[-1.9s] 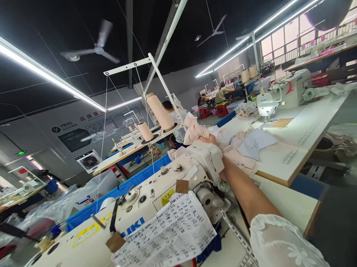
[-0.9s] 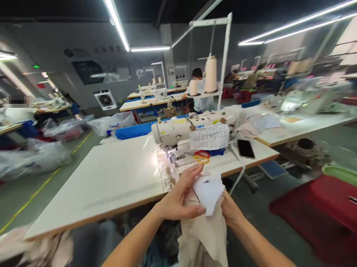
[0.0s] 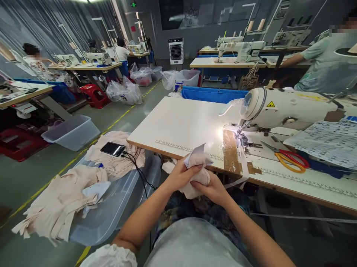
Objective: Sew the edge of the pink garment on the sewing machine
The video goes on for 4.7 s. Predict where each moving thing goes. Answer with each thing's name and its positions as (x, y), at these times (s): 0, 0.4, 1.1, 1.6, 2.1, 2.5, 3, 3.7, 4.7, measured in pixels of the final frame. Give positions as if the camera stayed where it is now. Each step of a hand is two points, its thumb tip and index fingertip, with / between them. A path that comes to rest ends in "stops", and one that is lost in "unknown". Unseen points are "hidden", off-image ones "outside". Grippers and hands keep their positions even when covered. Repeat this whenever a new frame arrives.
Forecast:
bundle of pink fabric pieces: (192, 180) (191, 197) (189, 190) (186, 186) (187, 191) (189, 193) (187, 193) (196, 198) (196, 191)
white paper label: (196, 154) (191, 155) (194, 161) (194, 158) (199, 162) (202, 165) (200, 166) (194, 161) (189, 163)
thin pink fabric tie: hidden hidden (197, 172) (206, 179) (200, 176) (202, 178) (203, 176) (206, 179) outside
left hand: (203, 164)/(203, 158) (203, 172)/(206, 169) (198, 171)/(201, 163) (194, 169)/(197, 162) (198, 171)/(198, 162) (201, 174)/(202, 165) (199, 173)/(201, 165) (197, 179)/(200, 177) (198, 176)/(196, 175)
right hand: (191, 182)/(190, 174) (193, 181)/(192, 183) (199, 167)/(196, 171) (211, 167)/(209, 168) (201, 170)/(197, 172) (203, 173)/(201, 177) (206, 175)/(204, 178) (215, 179)/(219, 186) outside

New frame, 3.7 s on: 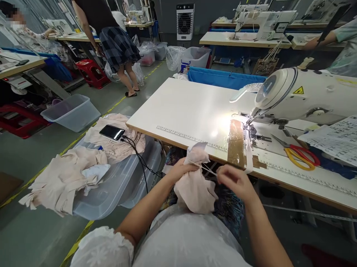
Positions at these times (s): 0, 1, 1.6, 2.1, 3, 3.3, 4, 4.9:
bundle of pink fabric pieces: (195, 187) (197, 180) (201, 184) (206, 187) (199, 188) (204, 170) (197, 181) (197, 194)
white paper label: (196, 151) (191, 152) (198, 152) (203, 153) (207, 159) (210, 151) (200, 161) (182, 167)
thin pink fabric tie: (209, 171) outside outside hidden hidden hidden hidden hidden
right hand: (218, 171)/(222, 179) outside outside outside (209, 166)/(214, 164) (211, 162)/(215, 163) (205, 168)/(197, 164) (200, 156)/(191, 159)

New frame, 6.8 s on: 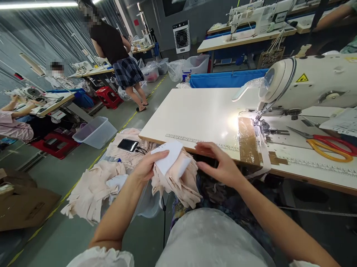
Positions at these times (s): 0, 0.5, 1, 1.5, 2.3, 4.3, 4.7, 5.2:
bundle of pink fabric pieces: (177, 178) (165, 175) (163, 189) (161, 183) (185, 126) hidden (179, 122) (179, 122)
white paper label: (167, 156) (150, 154) (145, 167) (141, 187) (167, 145) (128, 159) (145, 163) (143, 162)
left hand: (171, 154)/(171, 152) (153, 152)/(156, 147) (146, 163)/(152, 160) (136, 181)/(145, 173) (165, 137)/(165, 138) (122, 157)/(120, 159) (119, 166)/(127, 161) (120, 167)/(124, 165)
right hand: (195, 161)/(194, 144) (170, 166)/(173, 146) (160, 170)/(160, 158) (168, 148)/(163, 132) (183, 108)/(178, 110) unknown

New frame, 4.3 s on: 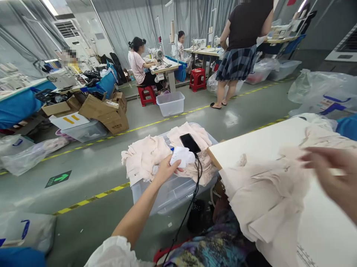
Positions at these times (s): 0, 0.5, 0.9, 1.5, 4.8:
white paper label: (182, 156) (196, 183) (194, 179) (191, 173) (176, 159)
left hand: (183, 160)/(180, 160) (180, 180)/(186, 170) (179, 176)/(181, 170) (177, 171)/(176, 164) unknown

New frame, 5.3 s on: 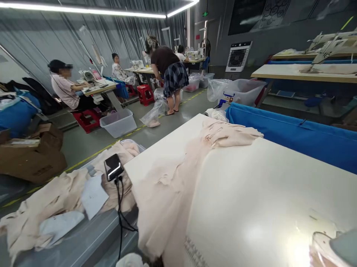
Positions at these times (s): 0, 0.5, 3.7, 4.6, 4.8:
bundle of pink fabric pieces: (177, 174) (177, 174) (175, 168) (182, 149) (183, 150)

